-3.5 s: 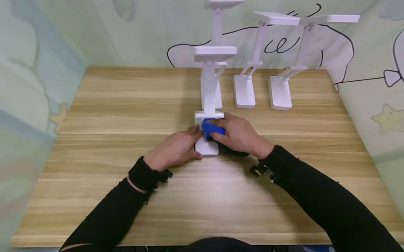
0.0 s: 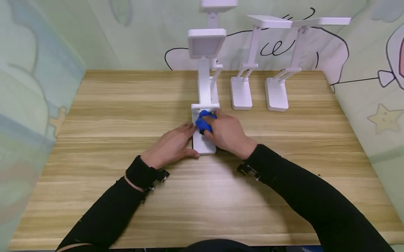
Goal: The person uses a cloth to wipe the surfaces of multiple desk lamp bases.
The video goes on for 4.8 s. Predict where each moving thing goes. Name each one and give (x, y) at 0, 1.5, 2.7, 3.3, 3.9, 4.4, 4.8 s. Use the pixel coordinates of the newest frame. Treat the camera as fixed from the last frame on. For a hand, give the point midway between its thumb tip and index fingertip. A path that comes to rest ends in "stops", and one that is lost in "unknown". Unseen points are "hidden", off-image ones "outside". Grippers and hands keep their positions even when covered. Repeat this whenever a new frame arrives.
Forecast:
blue and black cloth: (205, 122) (222, 119) (217, 124) (201, 158) (198, 162) (214, 162) (221, 130)
right hand: (208, 127) (227, 119) (219, 126) (206, 165) (205, 163) (221, 165) (225, 132)

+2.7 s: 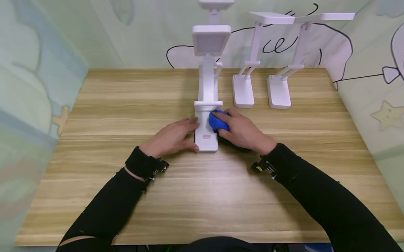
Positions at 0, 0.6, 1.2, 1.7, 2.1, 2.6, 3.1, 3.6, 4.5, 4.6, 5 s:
blue and black cloth: (218, 122) (203, 156) (200, 160) (216, 160) (223, 128) (214, 135) (213, 132) (213, 125) (217, 154) (220, 157) (214, 145)
right hand: (221, 124) (208, 163) (207, 161) (223, 163) (227, 130) (217, 137) (215, 136) (216, 130) (218, 154) (218, 152) (216, 131)

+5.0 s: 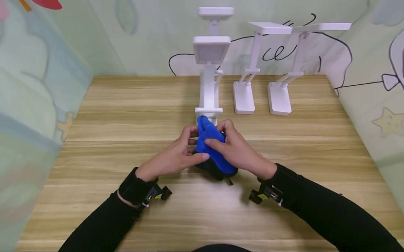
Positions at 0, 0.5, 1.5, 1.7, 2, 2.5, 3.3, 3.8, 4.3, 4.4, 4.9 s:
blue and black cloth: (214, 150) (190, 142) (187, 130) (191, 129) (187, 140) (188, 156) (193, 137) (186, 155) (196, 148) (197, 152) (185, 155)
left hand: (209, 140) (193, 131) (191, 126) (195, 118) (195, 131) (201, 146) (201, 132) (200, 147) (205, 146) (204, 154) (195, 152)

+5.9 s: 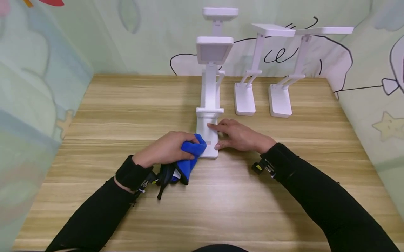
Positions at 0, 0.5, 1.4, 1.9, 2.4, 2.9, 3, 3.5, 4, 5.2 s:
blue and black cloth: (186, 160) (191, 142) (186, 144) (184, 143) (188, 139) (201, 143) (205, 146) (243, 133) (273, 138) (285, 135)
left hand: (200, 149) (201, 131) (195, 133) (188, 127) (188, 125) (199, 130) (203, 133) (212, 146) (224, 148) unknown
right hand: (216, 136) (218, 139) (218, 139) (221, 135) (222, 131) (212, 139) (210, 141) (252, 131) (281, 138) unknown

